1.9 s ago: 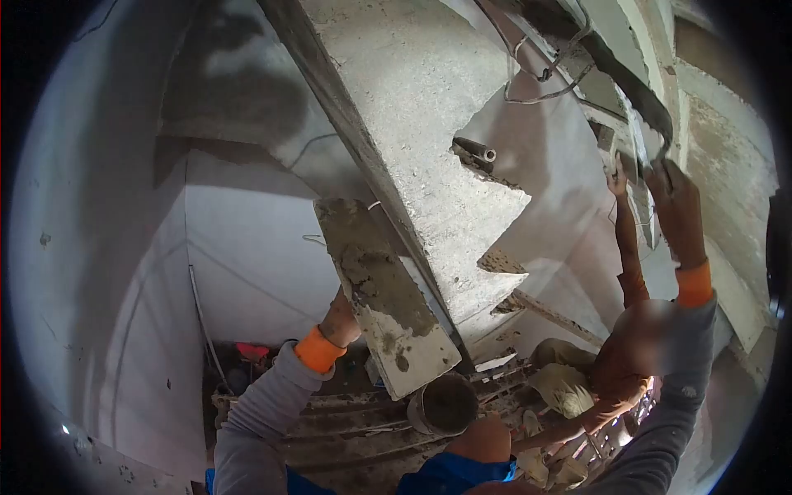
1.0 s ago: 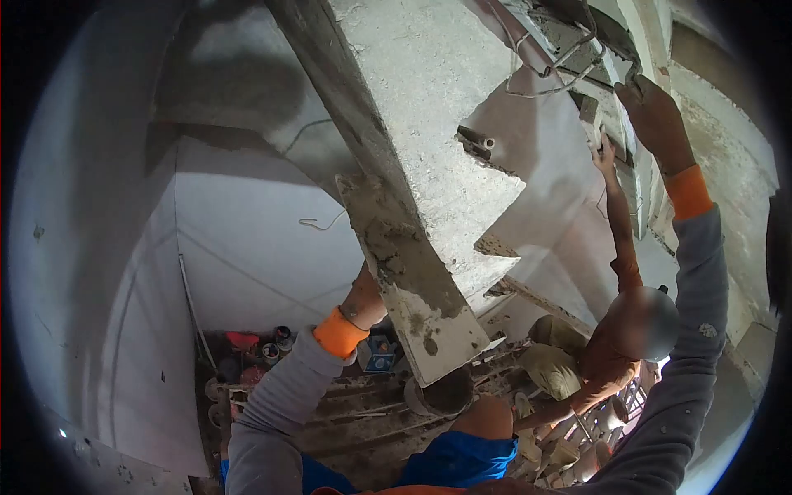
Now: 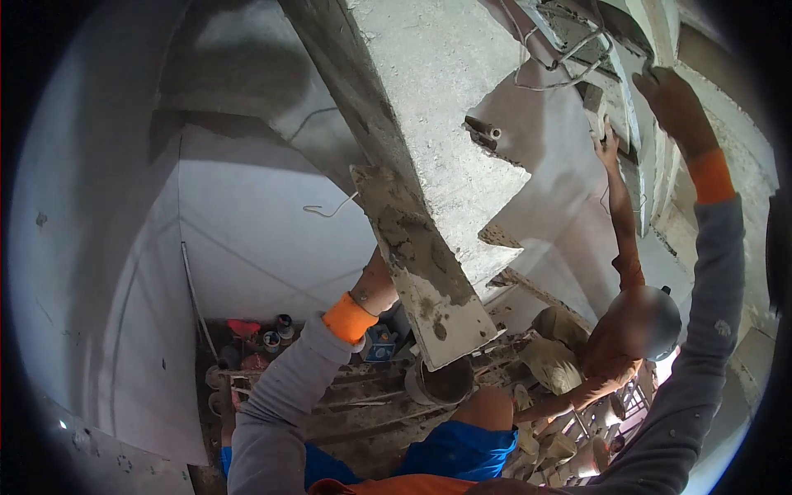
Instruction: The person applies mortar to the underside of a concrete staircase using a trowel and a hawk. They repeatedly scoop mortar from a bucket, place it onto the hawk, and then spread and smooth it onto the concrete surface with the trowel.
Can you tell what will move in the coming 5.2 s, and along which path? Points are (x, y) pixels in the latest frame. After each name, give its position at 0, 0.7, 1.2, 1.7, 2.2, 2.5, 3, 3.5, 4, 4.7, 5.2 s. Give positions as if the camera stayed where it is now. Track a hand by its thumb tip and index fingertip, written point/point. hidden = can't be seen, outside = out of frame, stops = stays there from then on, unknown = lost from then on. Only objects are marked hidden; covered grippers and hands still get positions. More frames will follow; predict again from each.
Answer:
rectangular plastering hawk: (418, 265) (418, 265) (403, 262) (392, 248) (390, 254) (391, 270) (395, 269) (419, 267) (392, 247) (376, 244) (374, 245)
pointed masonry trowel: (629, 32) (638, 39) (670, 98) (436, 291) (449, 241) (441, 231) (442, 291) (526, 200) (592, 88) (588, 43) (659, 91)
left hand: (428, 265)/(430, 228) (428, 264)/(423, 227) (413, 260)/(409, 223) (389, 240)/(393, 218) (402, 264)/(396, 227) (397, 270)/(400, 238) (400, 269)/(406, 238) (423, 285)/(432, 249) (393, 253)/(400, 215) (381, 253)/(379, 207) (378, 252)/(378, 207)
right hand: (643, 82)/(640, 77) (647, 92)/(655, 96) (677, 171)/(673, 148) (468, 335)/(481, 330) (488, 294)/(476, 303) (475, 281)/(478, 267) (472, 315)/(473, 300) (529, 245)/(541, 242) (597, 153)/(607, 156) (590, 103)/(601, 92) (660, 152)/(664, 156)

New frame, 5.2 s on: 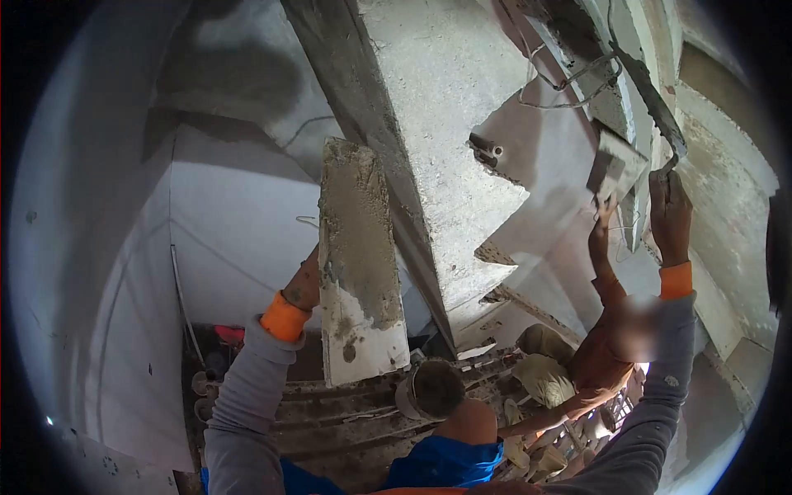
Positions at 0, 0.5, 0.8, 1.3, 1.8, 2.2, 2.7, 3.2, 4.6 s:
rectangular plastering hawk: (360, 260) (365, 260) (380, 266) (405, 275) (406, 278) (394, 279) (391, 278) stops
pointed masonry trowel: (658, 111) (669, 95) (632, 59) (588, 22) (601, 24) (587, 33) (633, 49) (595, 27) (669, 114)
right hand: (656, 175)/(661, 179) (666, 155)/(670, 159) (638, 116)/(649, 115) (599, 65)/(613, 63) (614, 75)/(626, 78) (608, 85)/(623, 87) (656, 109)/(666, 112) (611, 69)/(625, 76) (657, 176)/(661, 175)

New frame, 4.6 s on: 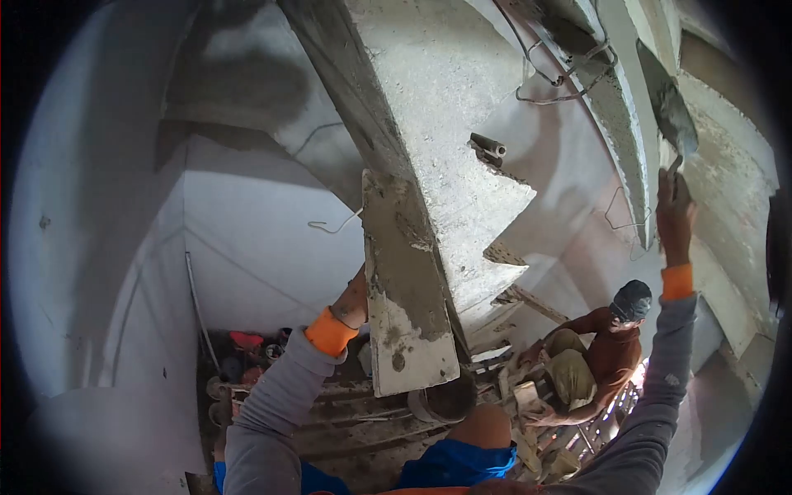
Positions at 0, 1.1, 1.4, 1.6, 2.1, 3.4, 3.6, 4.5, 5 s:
rectangular plastering hawk: (406, 282) (422, 283) (410, 275) (399, 199) (376, 237) (351, 225) (346, 224) (339, 227) (332, 239)
pointed masonry trowel: (672, 114) (509, 220) (579, 194) (600, 172) (600, 90) (587, 69) (607, 90) (608, 238) (471, 303)
left hand: (400, 273)/(407, 255) (416, 296)/(430, 285) (413, 273)/(432, 269) (402, 193)/(425, 188) (363, 210)/(396, 204) (330, 204)/(369, 198) (325, 203)/(365, 197) (324, 210)/(358, 200) (314, 214)/(339, 202)
right hand: (663, 175)/(666, 174) (517, 263)/(526, 258) (585, 236)/(593, 234) (603, 218)/(610, 213) (595, 125)/(602, 117) (594, 99)/(600, 93) (609, 120)/(614, 118) (595, 241)/(603, 238) (474, 338)/(481, 344)

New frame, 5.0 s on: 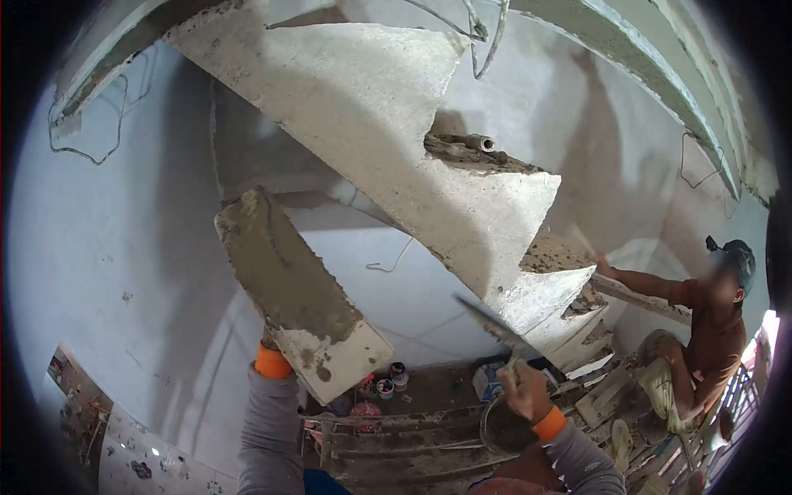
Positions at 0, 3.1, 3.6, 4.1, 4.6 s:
pointed masonry trowel: (499, 332) outside outside (503, 5) outside
right hand: (502, 373)/(515, 378) (494, 26)/(511, 16) (505, 32)/(516, 21) (521, 36)/(535, 27) (505, 31)/(519, 24)

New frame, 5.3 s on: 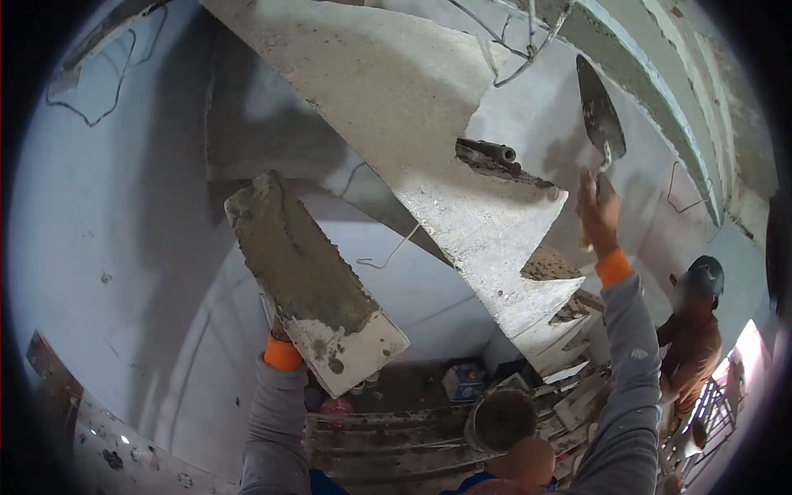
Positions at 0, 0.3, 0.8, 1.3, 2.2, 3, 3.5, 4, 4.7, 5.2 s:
pointed masonry trowel: (601, 121) (587, 271) (542, 389) (512, 419) (494, 423) (513, 421) (506, 433) (509, 427) (512, 433) (504, 434)
right hand: (585, 175)/(587, 190) (571, 314)/(576, 316) (560, 408)/(574, 393) (539, 424)/(540, 424) (522, 431)/(524, 429) (528, 446)/(531, 440) (524, 448)/(525, 444) (522, 453)/(527, 445) (538, 446)/(541, 439) (523, 433)/(524, 433)

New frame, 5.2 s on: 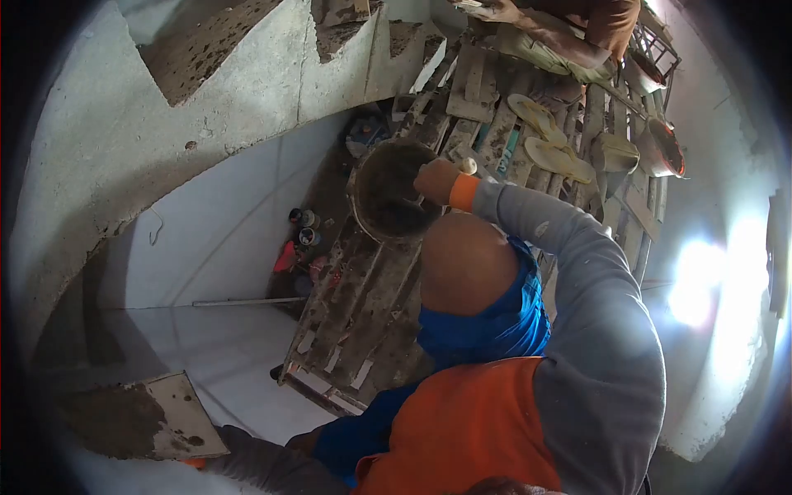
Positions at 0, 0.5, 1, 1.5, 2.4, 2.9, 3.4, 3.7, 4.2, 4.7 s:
rectangular plastering hawk: hidden hidden hidden hidden hidden hidden (262, 267) (251, 273) (221, 299) (211, 304)
pointed masonry trowel: (411, 208) (401, 210) (393, 186) (400, 197) (425, 198) (399, 200) (272, 216) (221, 250) (232, 281) (246, 252)
right hand: (430, 189)/(432, 187) (414, 187)/(415, 184) (439, 190)/(439, 186) (430, 191)/(432, 185) (451, 193)/(450, 187) (446, 201)/(447, 191) (342, 259)/(339, 222) (293, 298)/(283, 261) (289, 305)/(275, 265) (307, 277)/(303, 237)

